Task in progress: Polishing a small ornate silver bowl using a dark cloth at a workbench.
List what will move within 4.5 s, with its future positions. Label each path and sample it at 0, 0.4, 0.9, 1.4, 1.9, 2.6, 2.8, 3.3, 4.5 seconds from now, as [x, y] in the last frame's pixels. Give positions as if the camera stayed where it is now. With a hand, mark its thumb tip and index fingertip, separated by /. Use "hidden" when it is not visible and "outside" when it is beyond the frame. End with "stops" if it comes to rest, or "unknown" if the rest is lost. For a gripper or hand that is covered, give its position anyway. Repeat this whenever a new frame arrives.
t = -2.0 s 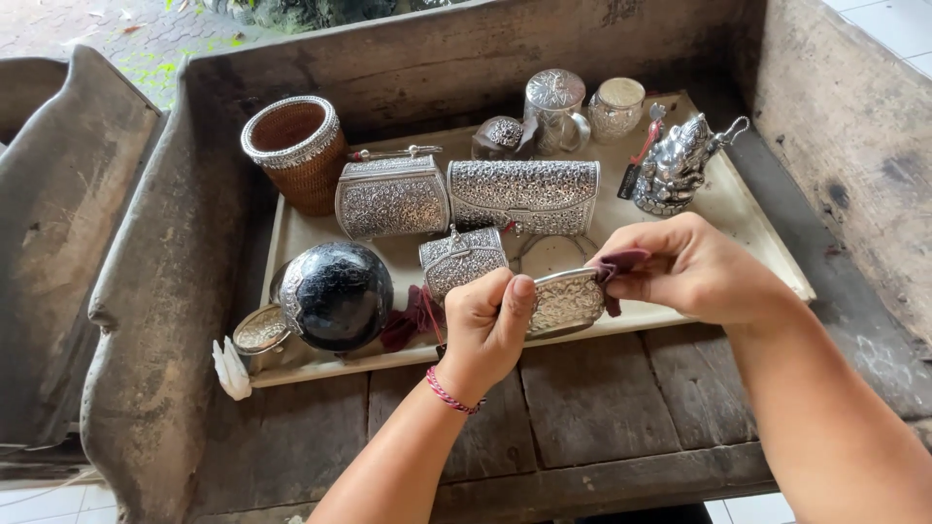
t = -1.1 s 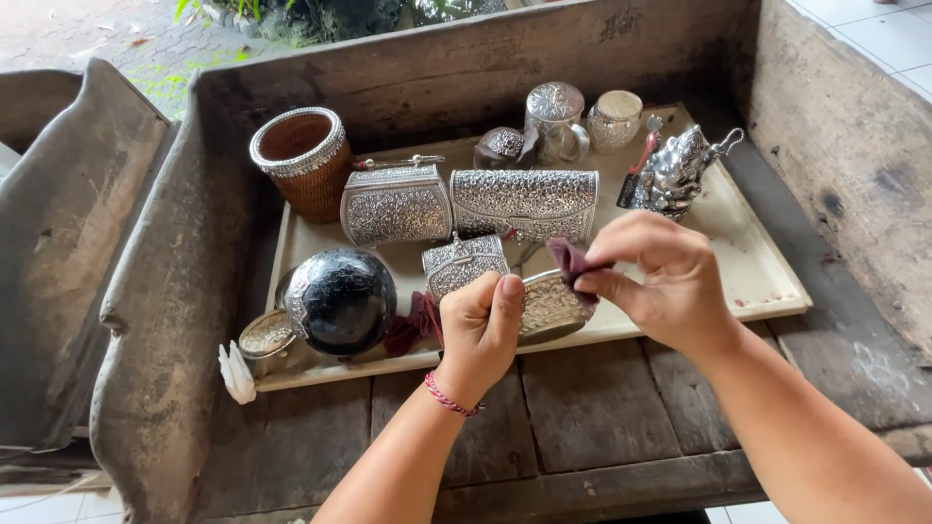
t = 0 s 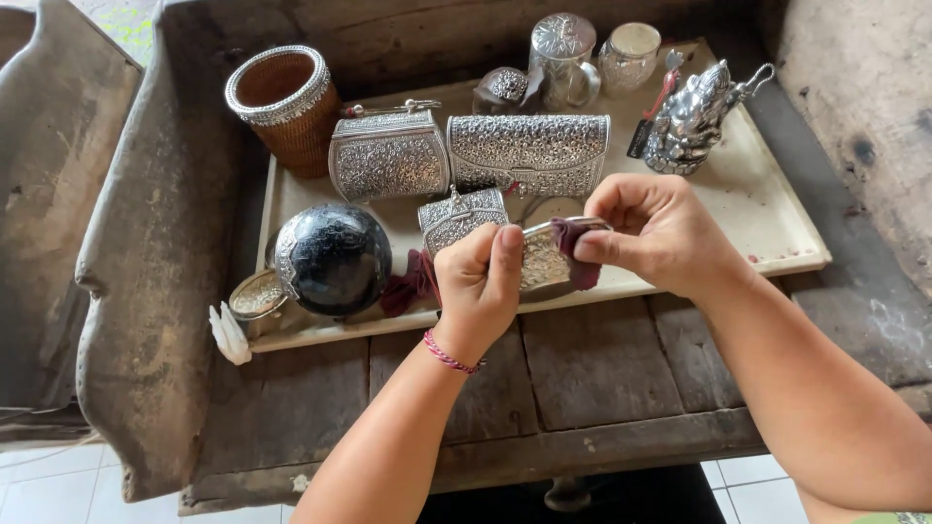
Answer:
small ornate silver bowl: [543, 259] [553, 259] [556, 259] [563, 262] [560, 262] [554, 269] [556, 263] [549, 240] [540, 239]
dark maroon polishing cloth: [581, 249] [593, 253] [604, 250] [605, 261] [604, 253] [581, 254] [593, 253] [563, 245] [580, 230]
left hand: [506, 226]/[494, 279] [512, 229]/[500, 283] [512, 228]/[504, 282] [519, 232]/[502, 286] [522, 233]/[505, 286] [527, 234]/[508, 284] [523, 235]/[510, 281] [506, 218]/[504, 271] [495, 201]/[493, 258]
right hand: [575, 248]/[579, 234] [586, 258]/[587, 240] [592, 255]/[582, 234] [587, 276]/[585, 253] [584, 258]/[582, 246] [570, 261]/[573, 247] [588, 259]/[577, 241] [556, 264]/[561, 227] [565, 238]/[557, 226]

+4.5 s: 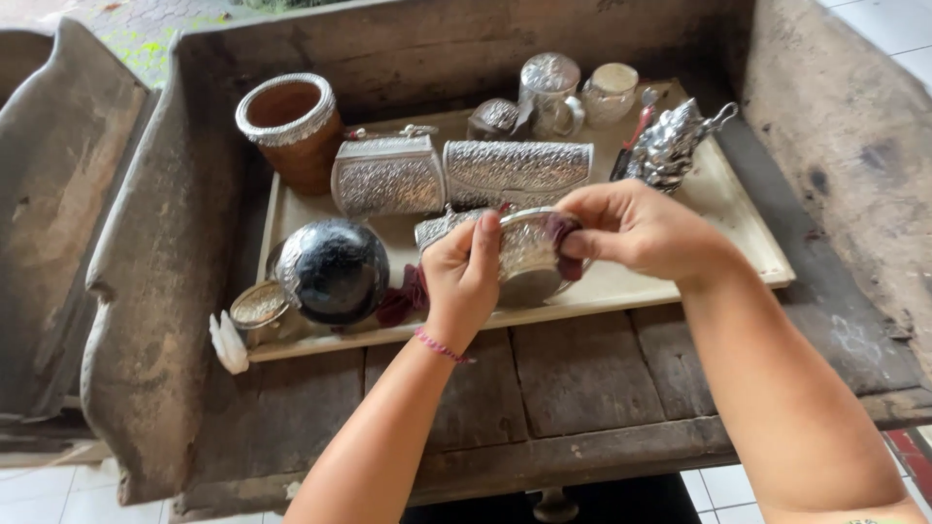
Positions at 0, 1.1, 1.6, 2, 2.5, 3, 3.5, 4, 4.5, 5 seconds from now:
small ornate silver bowl: [530, 253] [530, 260] [530, 261] [532, 248] [542, 251] [548, 273] [550, 273] [538, 277] stops
dark maroon polishing cloth: [566, 245] [572, 251] [568, 249] [539, 250] [584, 246] [552, 260] [548, 262] [554, 258] [539, 265] [535, 275]
left hand: [489, 217]/[486, 270] [491, 231]/[487, 282] [489, 230]/[486, 283] [475, 228]/[487, 276] [480, 232]/[503, 240] [514, 241]/[509, 284] [515, 243]/[500, 294] [506, 242]/[483, 295] [503, 243]/[481, 295] [513, 247]/[498, 295]
right hand: [553, 252]/[545, 241] [564, 259]/[558, 245] [557, 258]/[560, 248] [528, 273]/[543, 236] [580, 246]/[559, 217] [535, 276]/[536, 262] [534, 269]/[531, 261] [544, 270]/[533, 222] [527, 292]/[518, 204] [521, 302]/[509, 218]

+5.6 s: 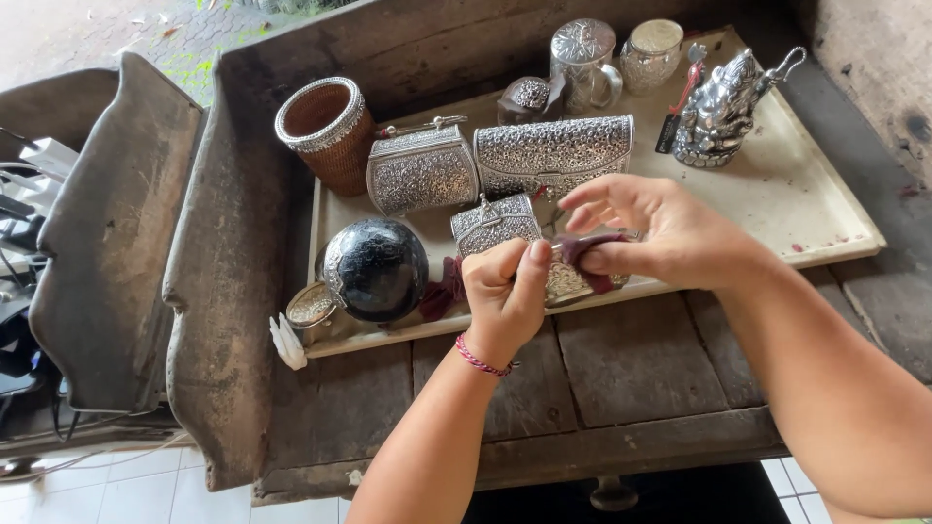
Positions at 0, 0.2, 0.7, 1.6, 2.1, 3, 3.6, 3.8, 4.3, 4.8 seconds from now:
small ornate silver bowl: [574, 271] [569, 268] [564, 271] [559, 241] [543, 234] [531, 235] [541, 234] [546, 234] [559, 239] [568, 245]
dark maroon polishing cloth: [590, 255] [612, 247] [610, 257] [561, 238] [553, 238] [573, 253] [574, 246] [541, 244] [553, 252] [562, 239]
left hand: [538, 241]/[517, 293] [529, 242]/[506, 288] [526, 242]/[500, 287] [526, 219]/[526, 226] [486, 207]/[503, 235] [472, 208]/[481, 241] [486, 206]/[489, 239] [488, 208]/[495, 238] [508, 215]/[507, 245] [522, 228]/[516, 252]
right hand: [579, 272]/[558, 210] [603, 255]/[591, 224] [602, 269]/[600, 254] [553, 261]/[553, 192] [540, 259]/[568, 135] [567, 274]/[597, 125] [563, 265]/[614, 102] [537, 261]/[582, 106] [549, 272]/[565, 153] [568, 253]/[559, 198]

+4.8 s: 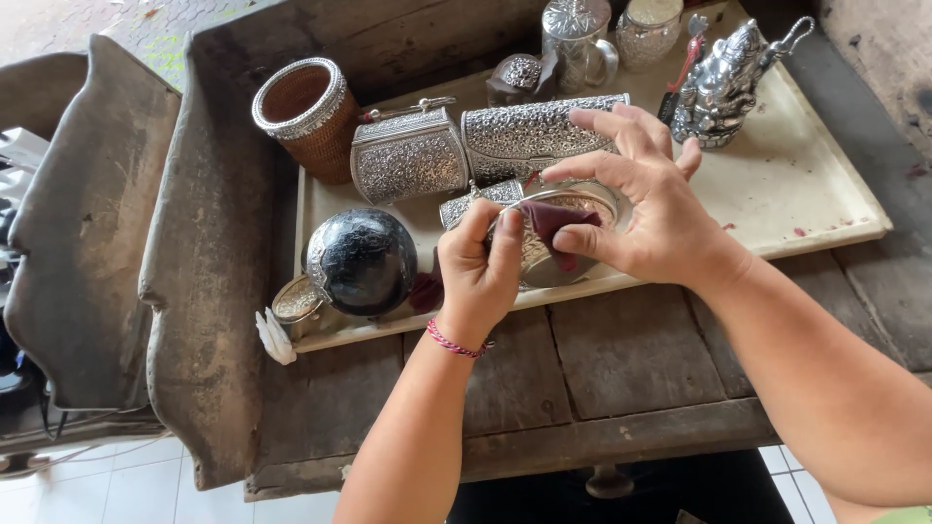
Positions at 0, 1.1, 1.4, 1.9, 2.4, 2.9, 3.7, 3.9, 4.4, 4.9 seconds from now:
small ornate silver bowl: [561, 233] [553, 246] [559, 248] [556, 248] [551, 242] [566, 250] [563, 257] [555, 249] stops
dark maroon polishing cloth: [555, 227] [564, 223] [575, 224] [571, 225] [564, 224] [588, 217] [576, 238] [602, 240] [596, 233] [612, 215]
left hand: [512, 216]/[507, 241] [521, 227]/[514, 251] [529, 230]/[523, 251] [519, 241]/[522, 251] [510, 243]/[523, 236] [537, 258]/[543, 249] [540, 252]/[525, 266] [515, 238]/[519, 256] [517, 241]/[517, 256] [505, 241]/[512, 260]
right hand: [561, 242]/[552, 183] [565, 240]/[556, 144] [574, 241]/[567, 135] [568, 248]/[562, 144] [555, 242]/[553, 147] [578, 238]/[571, 220] [573, 257]/[562, 221] [601, 259]/[579, 191] [596, 249]/[575, 172] [608, 229]/[592, 156]

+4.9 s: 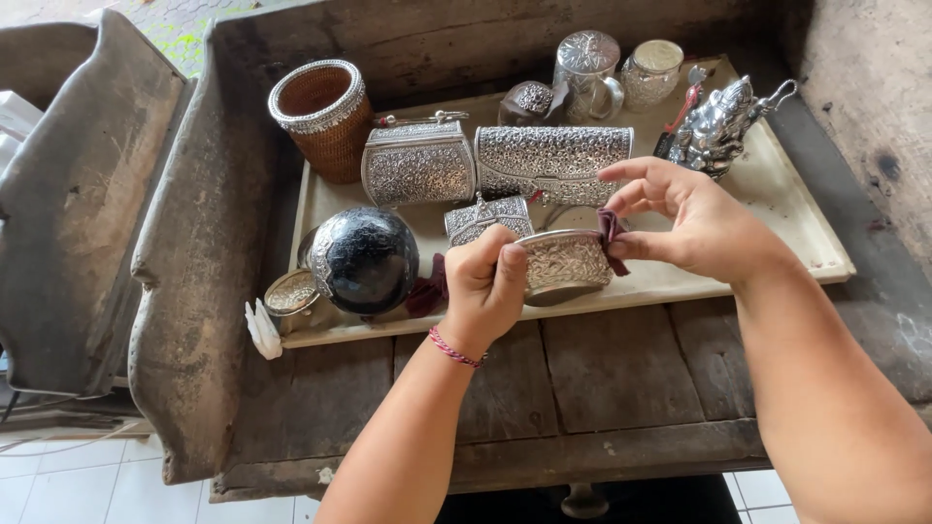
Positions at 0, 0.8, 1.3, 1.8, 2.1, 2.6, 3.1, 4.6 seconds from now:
small ornate silver bowl: [562, 266] [576, 255] [582, 262] [573, 278] [555, 276] [563, 276] [571, 269] [560, 261]
dark maroon polishing cloth: [612, 239] [556, 261] [564, 265] [588, 257] [595, 259] [599, 257] [575, 275] [549, 279]
left hand: [515, 251]/[516, 272] [517, 239]/[526, 270] [539, 247]/[535, 281] [548, 254]/[528, 292] [515, 248]/[501, 287] [530, 236]/[518, 282] [528, 228]/[517, 281] [513, 220]/[505, 274]
right hand: [608, 251]/[596, 183] [553, 285]/[552, 180] [558, 285]/[555, 180] [576, 287]/[582, 266] [589, 278]/[584, 264] [591, 269]/[584, 264] [567, 292]/[556, 257] [546, 301]/[546, 245]

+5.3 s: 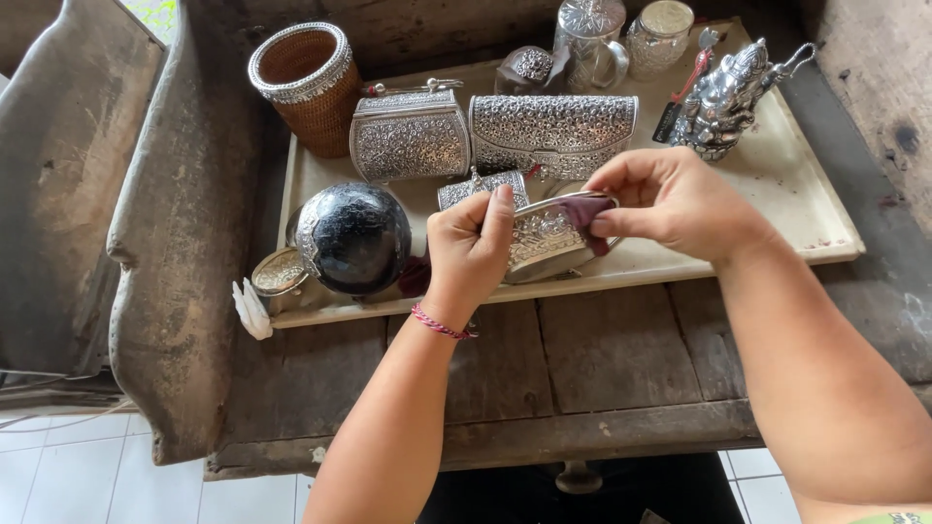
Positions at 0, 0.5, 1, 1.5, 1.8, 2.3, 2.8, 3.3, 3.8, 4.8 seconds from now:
small ornate silver bowl: [550, 237] [551, 241] [554, 245] [550, 240] [578, 245] [569, 258] [566, 257] [560, 247] [559, 245] [557, 239]
dark maroon polishing cloth: [590, 220] [588, 213] [576, 217] [581, 229] [572, 249] [569, 265] [580, 261] [581, 238] [590, 249] [605, 231]
left hand: [503, 190]/[500, 246] [511, 194]/[499, 252] [518, 200]/[503, 257] [513, 197]/[501, 255] [540, 213]/[519, 266] [594, 277]/[532, 280] [560, 261]/[524, 277] [526, 213]/[509, 264] [518, 198]/[503, 261] [511, 193]/[498, 255]
right hand: [582, 236]/[579, 197] [578, 227]/[585, 221] [573, 227]/[576, 198] [574, 246]/[605, 220] [560, 273]/[579, 217] [570, 288]/[583, 263] [584, 260]/[578, 258] [571, 241]/[569, 239] [588, 247]/[572, 220] [587, 230]/[583, 211]

